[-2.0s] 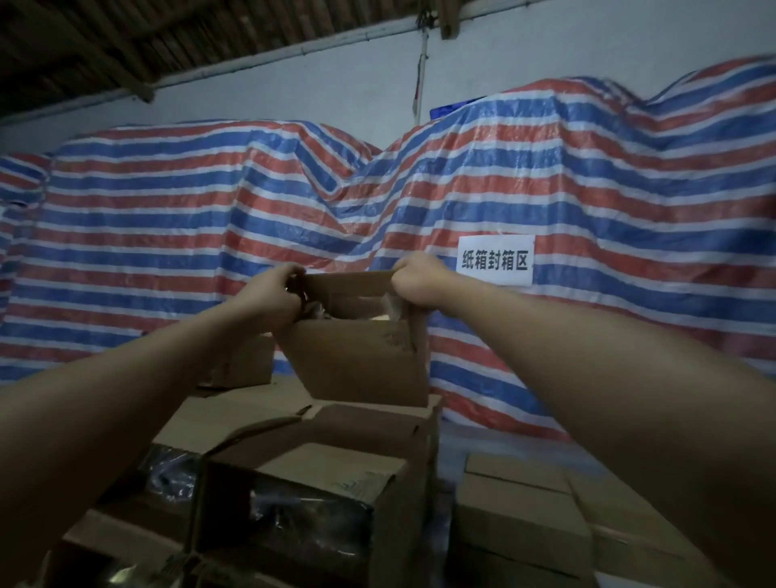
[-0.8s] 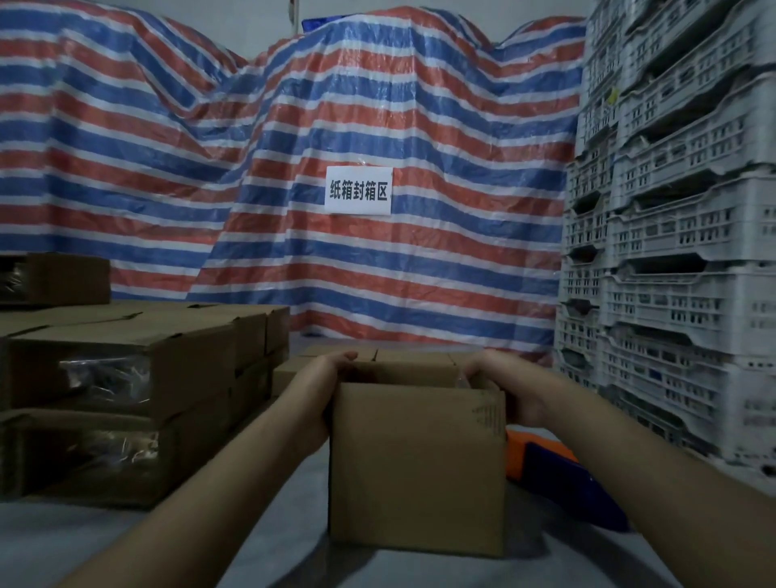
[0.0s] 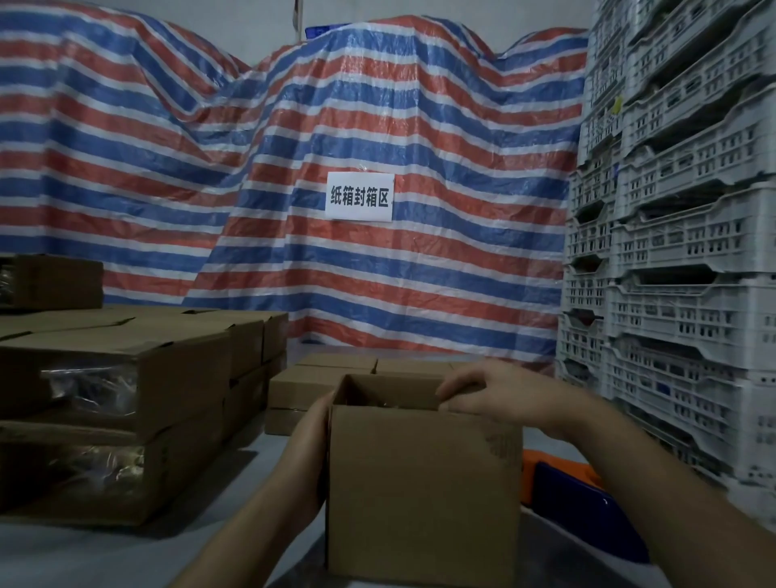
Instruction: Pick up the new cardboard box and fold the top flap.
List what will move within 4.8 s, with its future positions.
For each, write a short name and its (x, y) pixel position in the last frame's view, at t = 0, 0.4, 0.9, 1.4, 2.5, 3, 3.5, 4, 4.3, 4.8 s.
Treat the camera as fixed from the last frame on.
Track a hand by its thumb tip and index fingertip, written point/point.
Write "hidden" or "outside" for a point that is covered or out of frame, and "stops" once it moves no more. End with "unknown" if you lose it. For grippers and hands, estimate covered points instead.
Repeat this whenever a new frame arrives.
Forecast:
brown cardboard box with printed corner mark: (424, 483) (423, 484) (422, 486) (421, 485) (422, 485) (421, 491) (422, 500) (421, 504) (430, 513) (430, 513)
left hand: (349, 392)/(380, 422) (359, 396)/(341, 372) (373, 413)/(381, 412) (365, 411)/(373, 403) (355, 401)/(375, 416) (354, 419)/(354, 412) (350, 419)/(364, 398) (349, 414)/(371, 420) (474, 428)/(445, 397) (484, 458)/(452, 424)
right hand: (431, 401)/(429, 401) (424, 405)/(428, 390) (484, 351)/(464, 368) (495, 412)/(476, 400) (473, 407)/(456, 407) (473, 431)/(479, 406) (473, 428)/(459, 395) (476, 429)/(452, 425) (479, 430)/(454, 423) (509, 399)/(493, 401)

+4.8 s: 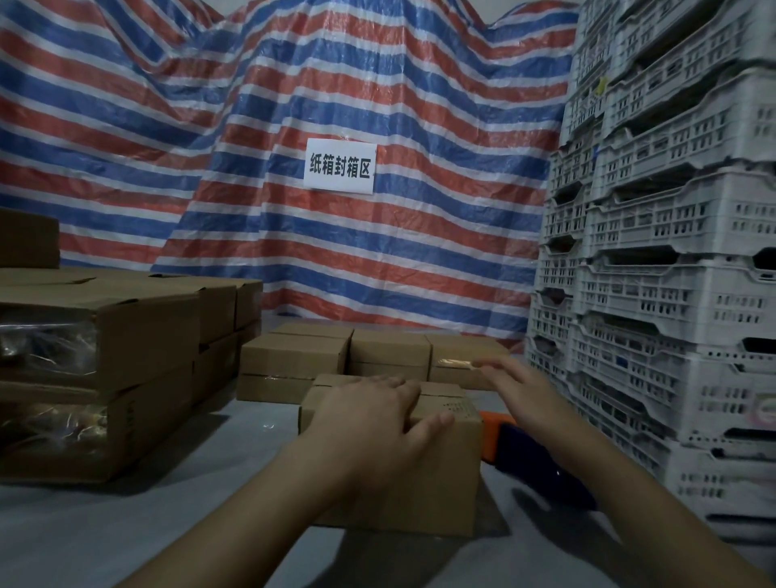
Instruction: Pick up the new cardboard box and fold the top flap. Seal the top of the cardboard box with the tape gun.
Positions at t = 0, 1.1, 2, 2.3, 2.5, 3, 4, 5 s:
orange and blue tape gun: (536, 458) (528, 375) (336, 331) (303, 328) (324, 332) (399, 339) (337, 354) (355, 357)
left hand: (451, 415)/(423, 386) (457, 400)/(422, 407) (327, 301)/(370, 341) (345, 319)/(355, 334) (342, 333)/(348, 340) (321, 339)/(322, 340) (287, 375)/(284, 406) (336, 373)/(336, 400)
right hand: (478, 363)/(464, 366) (531, 329)/(542, 379) (396, 277)/(398, 319) (380, 276)/(396, 323) (379, 277)/(396, 322) (420, 290)/(435, 328) (369, 317)/(403, 334) (367, 320)/(392, 338)

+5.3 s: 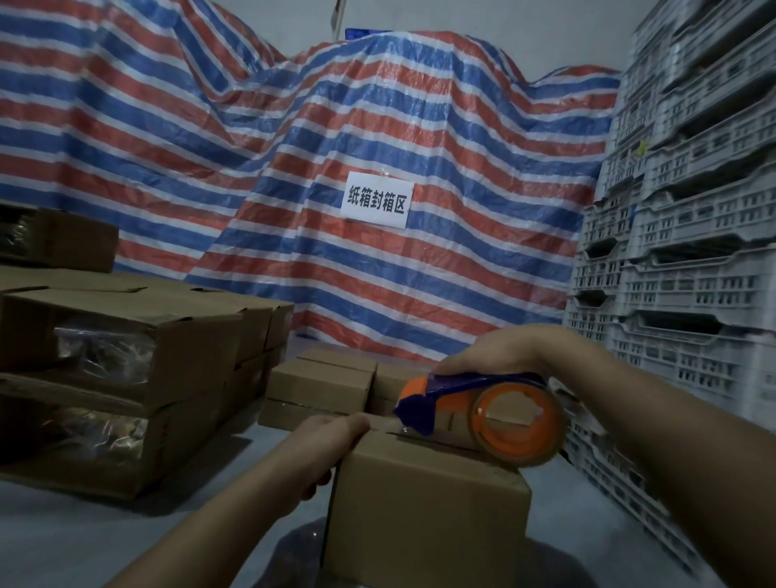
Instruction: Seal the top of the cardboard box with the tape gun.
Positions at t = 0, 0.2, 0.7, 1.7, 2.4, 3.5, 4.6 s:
brown cardboard box with printed corner mark: (426, 509) (428, 508) (433, 517) (443, 527) (421, 510) (411, 512) (409, 509)
orange and blue tape gun: (483, 416) (545, 421) (544, 436) (611, 469) (681, 466) (577, 493) (620, 532)
left hand: (367, 411)/(365, 442) (368, 410)/(367, 437) (438, 412)/(426, 405) (519, 495)/(455, 459) (551, 518)/(519, 455) (542, 512)/(511, 458) (541, 510)/(512, 452)
right hand: (430, 361)/(463, 387) (475, 371)/(518, 397) (469, 388)/(515, 405) (531, 412)/(572, 435) (589, 400)/(635, 442) (532, 463)/(566, 450) (557, 348)/(536, 358)

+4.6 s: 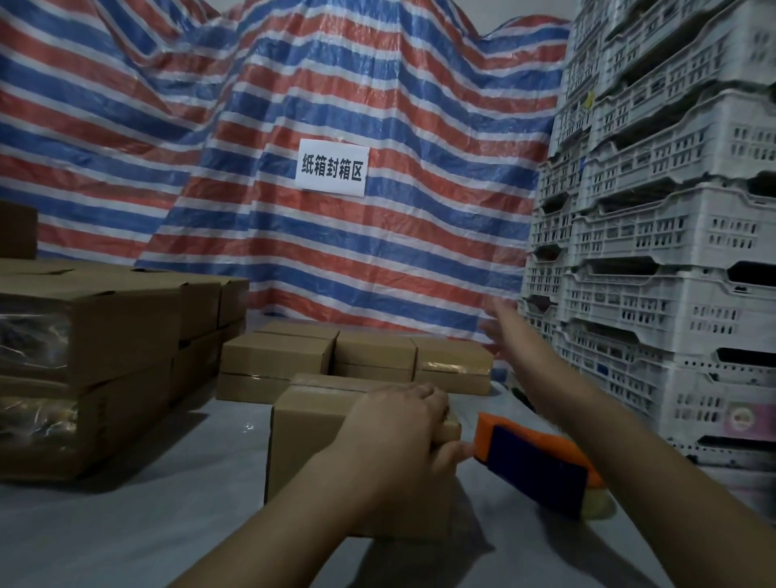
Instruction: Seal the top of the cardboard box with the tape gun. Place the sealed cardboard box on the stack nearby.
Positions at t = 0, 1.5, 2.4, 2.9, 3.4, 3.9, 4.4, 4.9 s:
brown cardboard box with printed corner mark: (358, 456) (366, 457) (378, 421) (384, 404) (376, 380) (376, 378) (371, 367) (371, 367)
left hand: (475, 440)/(453, 393) (297, 434)/(298, 390) (338, 352)/(327, 376) (367, 396)/(363, 359) (359, 375)/(351, 348) (356, 373)/(347, 346) (351, 332)/(342, 348) (251, 308)/(256, 304)
right hand: (494, 293)/(480, 306) (418, 453)/(429, 400) (434, 364)/(431, 393) (411, 409)/(419, 390) (396, 385)/(402, 367) (393, 382)/(399, 364) (386, 354)/(388, 364) (291, 345)/(301, 368)

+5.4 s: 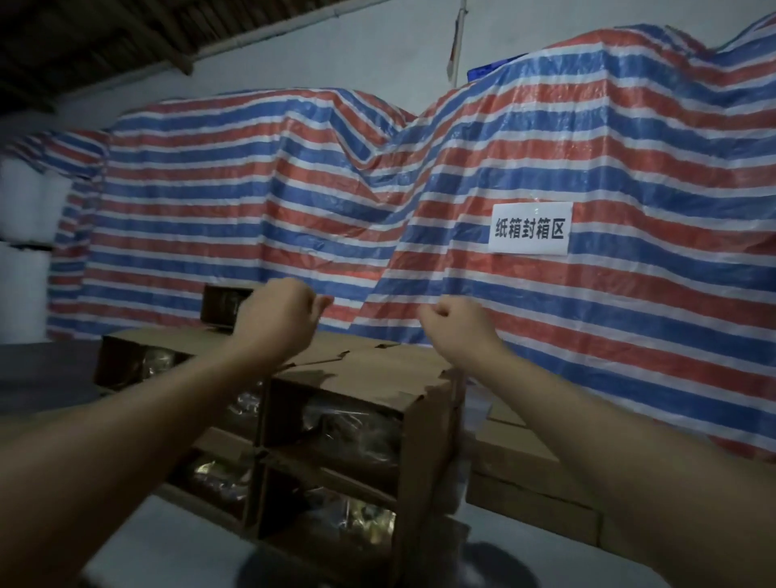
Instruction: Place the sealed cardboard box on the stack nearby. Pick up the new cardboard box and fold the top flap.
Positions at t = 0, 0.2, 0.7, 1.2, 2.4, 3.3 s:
plain brown cardboard box: (227, 307) (227, 307) (253, 307) (251, 308) (582, 200) outside
left hand: (327, 296)/(316, 317) (264, 284)/(260, 274) (233, 296)/(225, 263) (224, 303)/(226, 290) (466, 112)/(488, 155) (716, 435)/(726, 460)
right hand: (420, 305)/(438, 329) (343, 280)/(359, 287) (253, 281)/(291, 253) (267, 293)/(277, 298) (628, 152)/(618, 176) outside

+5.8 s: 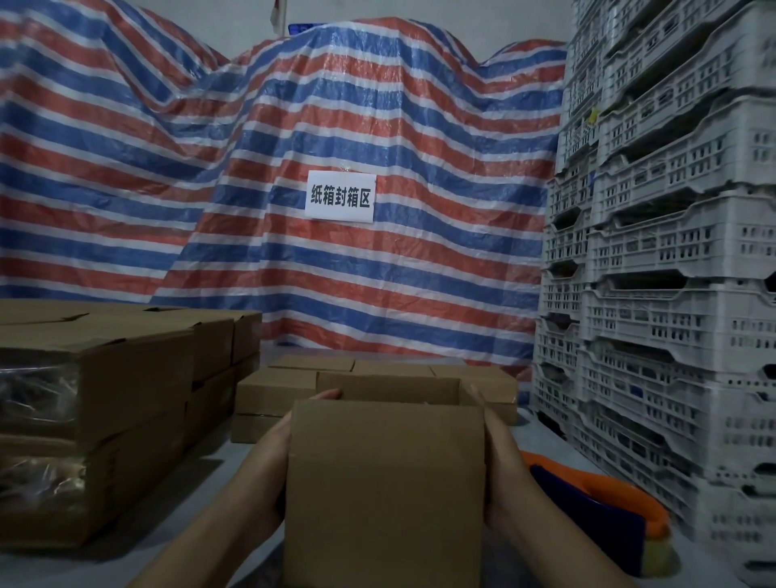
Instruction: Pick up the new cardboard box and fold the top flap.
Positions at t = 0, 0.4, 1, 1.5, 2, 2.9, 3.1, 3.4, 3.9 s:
plain brown cardboard box: (386, 485) (387, 485) (387, 486) (387, 493) (385, 499) (385, 506) stops
left hand: (341, 404)/(353, 396) (340, 406)/(349, 405) (296, 385)/(337, 400) (315, 417)/(326, 428) (324, 417)/(331, 414) (318, 416)/(330, 429) (321, 412)/(334, 426) (360, 396)/(364, 401) (419, 432)/(418, 399)
right hand: (463, 385)/(426, 413) (437, 416)/(425, 433) (438, 414)/(426, 429) (437, 420)/(424, 419) (430, 414)/(422, 409) (437, 420)/(417, 418) stops

